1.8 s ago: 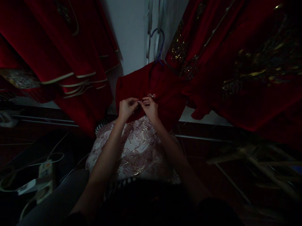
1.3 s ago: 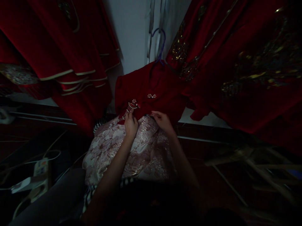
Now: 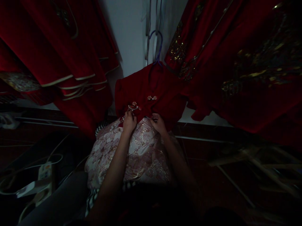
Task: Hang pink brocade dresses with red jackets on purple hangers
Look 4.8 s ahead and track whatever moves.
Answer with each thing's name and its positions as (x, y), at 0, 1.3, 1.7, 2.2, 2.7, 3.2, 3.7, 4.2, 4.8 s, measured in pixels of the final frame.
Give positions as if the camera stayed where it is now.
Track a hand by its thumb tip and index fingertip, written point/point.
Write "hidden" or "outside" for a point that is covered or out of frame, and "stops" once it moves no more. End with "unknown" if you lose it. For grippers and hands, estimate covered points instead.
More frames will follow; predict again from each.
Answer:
left hand: (135, 116)/(134, 111) (138, 120)/(135, 118) (141, 120)/(139, 119) (142, 122)/(140, 122) (141, 122)/(141, 122) (142, 123)/(141, 120) (144, 122)/(142, 121) (142, 122)/(141, 122) (147, 123)/(145, 122)
right hand: (151, 119)/(153, 114) (142, 120)/(142, 118) (142, 120)/(142, 118) (144, 120)/(143, 118) (145, 120)/(144, 117) (161, 111)/(158, 108) (151, 117)/(149, 115) (146, 123)/(144, 119) (146, 126)/(146, 120)

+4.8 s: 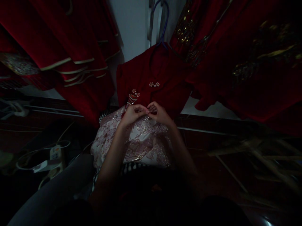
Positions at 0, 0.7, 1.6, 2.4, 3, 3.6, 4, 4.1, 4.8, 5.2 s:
red jacket with jeweled clasps: (153, 80) (153, 81) (155, 82) (156, 81) (157, 81) (157, 81) (156, 82) (157, 82) (158, 83) (156, 65)
left hand: (149, 110)/(147, 110) (137, 97)/(138, 97) (155, 91)/(155, 85) (158, 86)/(160, 84) (158, 85)/(158, 83) (158, 84)/(159, 84) (159, 84)/(158, 84) (159, 84)/(158, 85) (151, 83)/(148, 67) (120, 74)/(119, 66)
right hand: (148, 113)/(148, 108) (149, 118)/(152, 115) (150, 121)/(155, 117) (153, 120)/(158, 117) (154, 119)/(158, 116) (154, 119)/(158, 116) (153, 119)/(158, 116) (153, 120)/(158, 116) (148, 73)/(160, 69) (185, 63)/(183, 70)

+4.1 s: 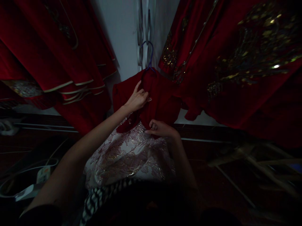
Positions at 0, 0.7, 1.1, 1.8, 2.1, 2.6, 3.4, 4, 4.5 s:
red jacket with jeweled clasps: (147, 99) (147, 101) (144, 87) (124, 106) (120, 114) (114, 124) stops
pink brocade dress: (133, 154) (133, 154) (133, 154) (139, 142) (141, 141) (141, 142) (140, 145) stops
left hand: (150, 100)/(149, 100) (144, 99)/(140, 86) (116, 92)/(115, 85) (114, 105)/(113, 112) unknown
right hand: (147, 132)/(151, 128) (139, 92)/(150, 87) (169, 83)/(170, 87) (175, 95)/(178, 98) (182, 87)/(182, 91) (183, 91)/(182, 93) (171, 110)/(170, 113) (179, 105)/(179, 106) (190, 104)/(189, 105)

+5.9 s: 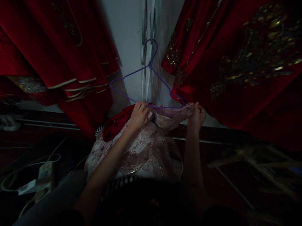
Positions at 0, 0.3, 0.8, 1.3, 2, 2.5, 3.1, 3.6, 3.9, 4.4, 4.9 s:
pink brocade dress: (141, 148) (141, 148) (140, 145) (140, 148) (140, 148) (141, 147) (141, 141) stops
left hand: (148, 113)/(151, 111) (149, 113)/(152, 111) (151, 112)/(154, 110) (152, 111)/(154, 109) (154, 109)/(155, 110) (160, 107)/(161, 108) (110, 94)/(111, 94) (108, 96)/(109, 96) (107, 97)/(109, 96) (112, 89)/(113, 89) (125, 82)/(125, 78)
right hand: (198, 103)/(196, 106) (198, 103)/(196, 106) (196, 103)/(193, 106) (194, 103)/(191, 107) (178, 87)/(180, 92) (176, 83)/(176, 88) (178, 79)/(182, 87) (178, 79)/(182, 87) (178, 79)/(182, 87) (178, 79)/(183, 87) (175, 81)/(180, 89)

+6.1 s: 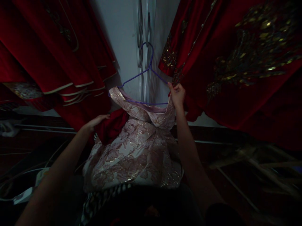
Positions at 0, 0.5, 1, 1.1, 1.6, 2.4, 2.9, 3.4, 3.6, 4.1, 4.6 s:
red jacket with jeweled clasps: (111, 126) (106, 105) (121, 99) (121, 99) (123, 97) (137, 94) (146, 92) (148, 93) (147, 92) (142, 98) (143, 93)
left hand: (111, 117)/(114, 119) (115, 80)/(115, 78) (134, 85)/(130, 86) (133, 88)/(129, 89) (130, 93)/(130, 89) (133, 92)/(126, 79) (128, 92)/(129, 80) (128, 94)/(130, 83) (128, 95)/(130, 84) (133, 96)/(129, 83) (123, 94)/(122, 88)
right hand: (170, 83)/(175, 91) (169, 83)/(174, 92) (167, 83)/(171, 92) (163, 86)/(166, 93) (148, 100)/(148, 105) (152, 86)/(158, 86) (187, 92)/(184, 87) (179, 86)/(176, 80) (174, 79)/(174, 79) (149, 85)/(151, 87) (162, 91)/(162, 95)

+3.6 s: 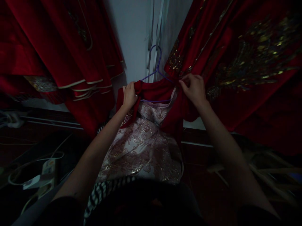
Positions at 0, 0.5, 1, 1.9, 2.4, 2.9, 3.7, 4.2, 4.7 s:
red jacket with jeweled clasps: (155, 93) (150, 98) (151, 94) (151, 98) (151, 101) stops
left hand: (135, 94)/(138, 84) (140, 96)/(137, 84) (131, 94)/(130, 88) (148, 108)/(148, 98) (147, 104)/(146, 103) (149, 106)/(149, 104) (149, 104)/(150, 102) stops
right hand: (180, 83)/(180, 82) (156, 87)/(157, 89) (168, 93)/(168, 97) (150, 105)/(151, 102) (151, 105)/(151, 103) (153, 104)/(151, 102) (153, 104)/(154, 100) stops

